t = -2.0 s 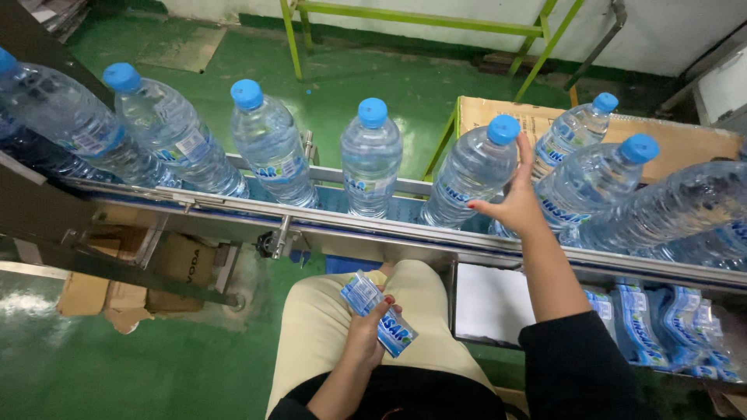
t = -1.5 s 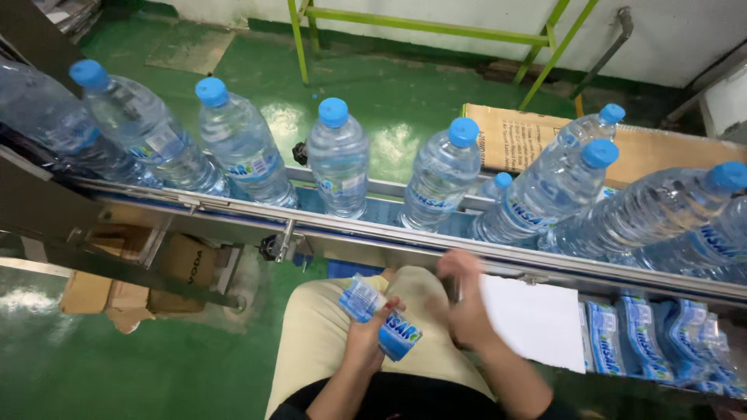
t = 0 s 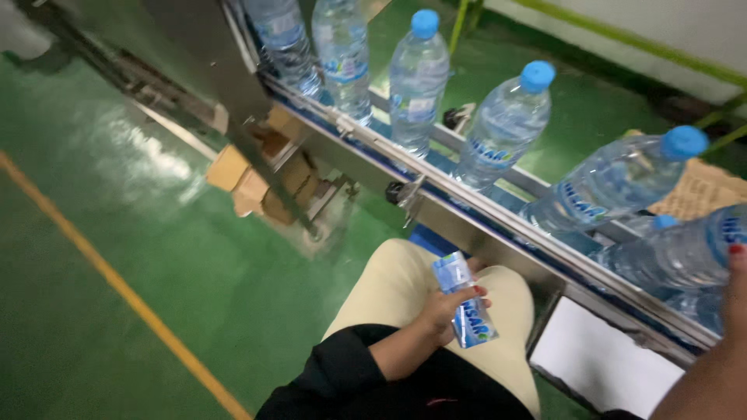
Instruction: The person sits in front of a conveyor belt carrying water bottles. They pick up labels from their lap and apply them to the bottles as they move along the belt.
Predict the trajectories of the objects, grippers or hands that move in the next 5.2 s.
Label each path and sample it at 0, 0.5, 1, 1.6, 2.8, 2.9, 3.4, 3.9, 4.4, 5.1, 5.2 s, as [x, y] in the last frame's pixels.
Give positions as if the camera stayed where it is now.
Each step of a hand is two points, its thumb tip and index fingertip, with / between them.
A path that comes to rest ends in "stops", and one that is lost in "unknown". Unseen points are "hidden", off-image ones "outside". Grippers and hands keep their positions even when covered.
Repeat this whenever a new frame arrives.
stack of blue bottle labels: [465, 300] [469, 294] [469, 291] [457, 300] [453, 299] [450, 301] [451, 302] [449, 300] [447, 298] [451, 305] [454, 307]
blue sleeve label: [728, 237] [667, 217] [624, 203] [541, 112] stops
blue sleeve label: hidden hidden hidden hidden [496, 312] [525, 302] outside [722, 181] [604, 188] [498, 90] [498, 90]
left hand: [478, 288]/[475, 280] [480, 282]/[481, 276] [483, 280]/[480, 269] [473, 294]/[471, 287] [471, 296]/[467, 292] [465, 292]/[464, 283] [467, 290]/[463, 282] [463, 289]/[458, 279] [460, 288]/[458, 278] [469, 302]/[465, 295] [472, 304]/[467, 300]

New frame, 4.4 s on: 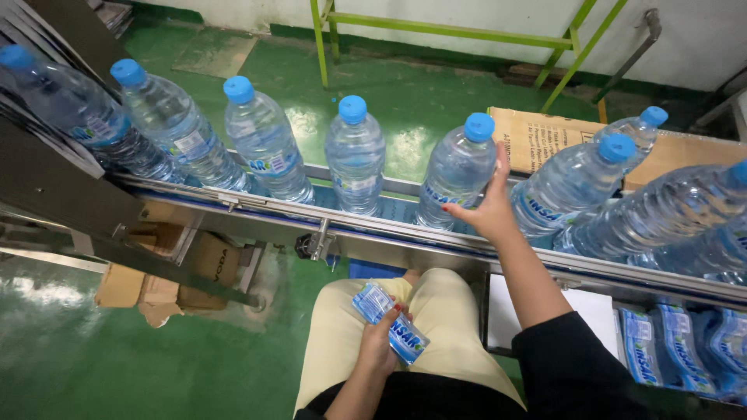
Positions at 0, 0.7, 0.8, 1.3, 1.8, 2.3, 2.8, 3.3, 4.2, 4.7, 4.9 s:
stack of blue bottle labels: [390, 323] [397, 326] [401, 328] [396, 327] [396, 325] [395, 328] [398, 320] [407, 328] [395, 327] stops
blue sleeve label: [447, 199] [183, 139] stops
blue sleeve label: hidden [416, 332] [423, 331] [721, 159] [539, 187] [481, 202] [123, 136] stops
blue sleeve label: hidden hidden hidden hidden hidden hidden hidden [443, 322] [584, 191] [520, 203] [508, 204]
left hand: [398, 308]/[393, 299] [412, 316]/[406, 311] [414, 317]/[410, 315] [400, 309]/[401, 303] [400, 309]/[400, 301] [401, 310]/[401, 302] [413, 315]/[409, 303] [421, 319]/[416, 309] [407, 313]/[400, 303] stops
right hand: [444, 206]/[502, 145] [428, 328]/[426, 327] [432, 325]/[429, 324] [677, 168]/[673, 174] [526, 187]/[602, 150] [475, 206]/[547, 156] [425, 315]/[454, 267] [450, 324]/[450, 321] [549, 189]/[623, 149] [503, 207]/[574, 160] [489, 211]/[557, 154]

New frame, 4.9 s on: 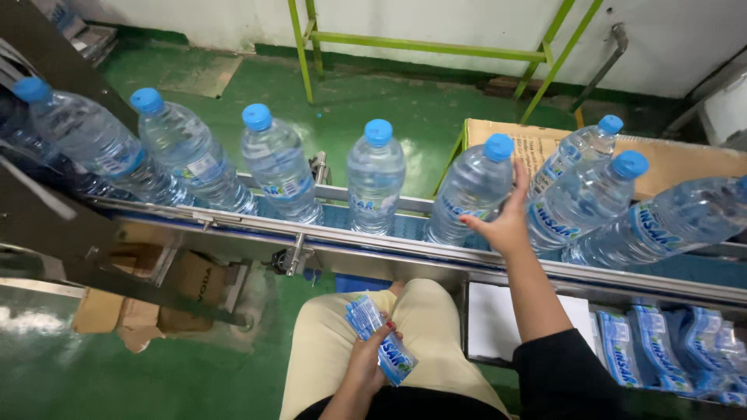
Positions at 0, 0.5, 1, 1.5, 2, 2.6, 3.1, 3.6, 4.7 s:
stack of blue bottle labels: [381, 339] [379, 339] [378, 329] [367, 335] [360, 341] [361, 339] [361, 338] [358, 340] [357, 343]
blue sleeve label: [462, 211] [436, 207] [242, 176] stops
left hand: [391, 325]/[386, 315] [387, 324]/[385, 315] [385, 324]/[381, 311] [376, 321]/[376, 319] [367, 326]/[367, 321] [365, 321]/[366, 317] [365, 320]/[366, 318] [361, 322]/[368, 323] [362, 327]/[362, 319]
right hand: [460, 218]/[521, 161] [430, 221]/[473, 155] [397, 343]/[396, 318] [384, 341]/[382, 329] [372, 349]/[374, 334] stops

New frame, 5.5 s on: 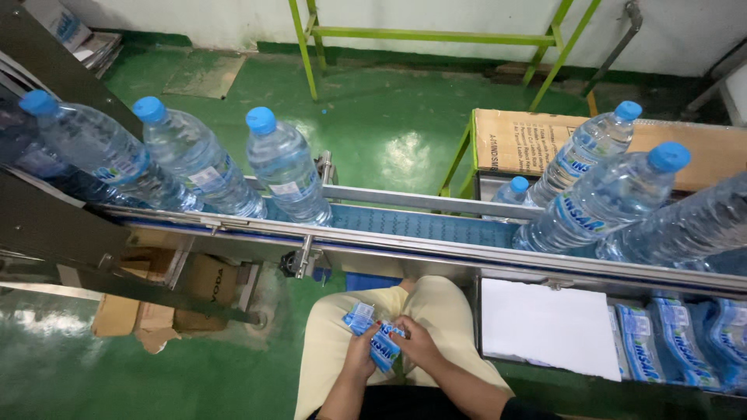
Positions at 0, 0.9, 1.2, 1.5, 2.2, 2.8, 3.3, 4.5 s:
stack of blue bottle labels: [373, 337] [372, 340] [374, 339] [374, 339] [373, 340] [375, 336] [376, 336] [396, 338]
blue sleeve label: [386, 339] [389, 337] [388, 336] [387, 339] [511, 266] [511, 192] [464, 204] [302, 190]
left hand: [381, 323]/[377, 320] [382, 326]/[379, 322] [383, 325]/[379, 320] [382, 324]/[379, 322] [374, 320]/[378, 319] [379, 319]/[380, 315] [380, 317]/[380, 313] [400, 322]/[402, 319]
right hand: [389, 333]/[394, 331] [391, 336]/[391, 336] [389, 334]/[393, 334] [388, 335]/[390, 333] [537, 284]/[533, 280] [496, 194]/[560, 135] [453, 201]/[518, 149] [428, 336]/[429, 336]

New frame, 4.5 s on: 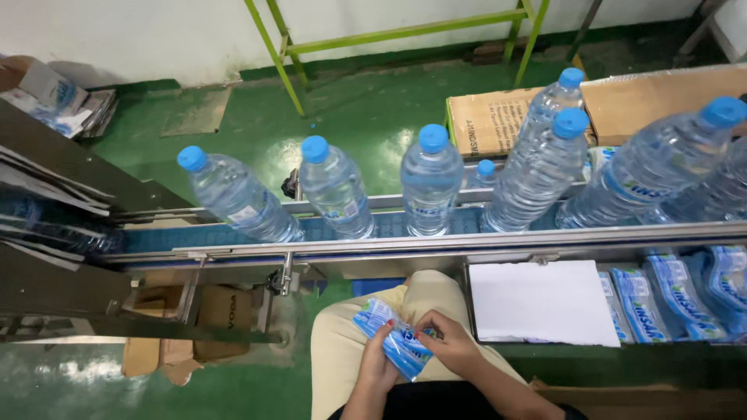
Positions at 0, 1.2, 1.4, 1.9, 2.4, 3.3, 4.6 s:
blue sleeve label: [407, 342] [393, 180] [402, 188] [366, 211] [59, 231] stops
blue sleeve label: hidden hidden hidden hidden hidden [452, 158] [153, 232]
right hand: [417, 334]/[419, 333] [467, 157]/[486, 135] [430, 178]/[467, 117] [397, 211]/[437, 137] [391, 307]/[404, 262] [624, 118]/[626, 128] [407, 336]/[419, 304]

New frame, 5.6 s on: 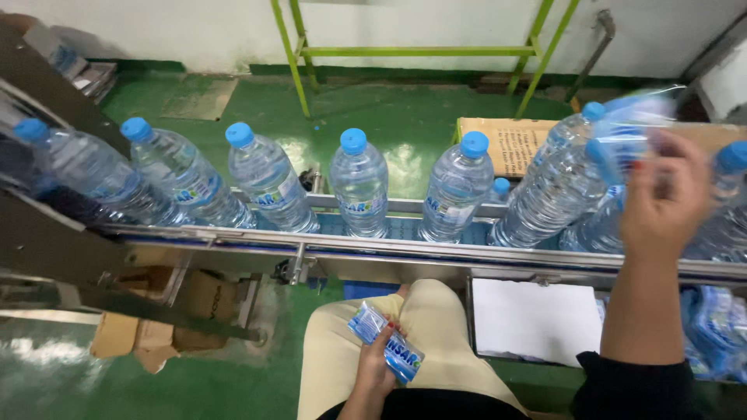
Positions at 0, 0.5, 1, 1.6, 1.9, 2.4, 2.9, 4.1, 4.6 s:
stack of blue bottle labels: [385, 342] [391, 343] [392, 344] [403, 348] [400, 353] [393, 349] [391, 345] [387, 345] [383, 347]
blue sleeve label: [631, 134] [510, 198] [474, 210] [429, 205] stops
blue sleeve label: hidden hidden hidden [418, 351] [419, 355] [412, 352] [414, 342] [475, 190] [432, 210]
left hand: [392, 327]/[387, 317] [398, 327]/[392, 320] [400, 337]/[392, 320] [414, 337]/[406, 332] [412, 341]/[403, 335] [402, 337]/[399, 335] [402, 331]/[403, 324] [389, 326]/[391, 322] [389, 335]/[392, 322]
right hand: [643, 158]/[640, 174] [515, 195]/[580, 141] [483, 212]/[543, 156] [419, 352]/[419, 337] [423, 344]/[424, 345] [418, 343]/[423, 344] [426, 335]/[425, 340] [468, 199]/[521, 151] [428, 217]/[480, 160]

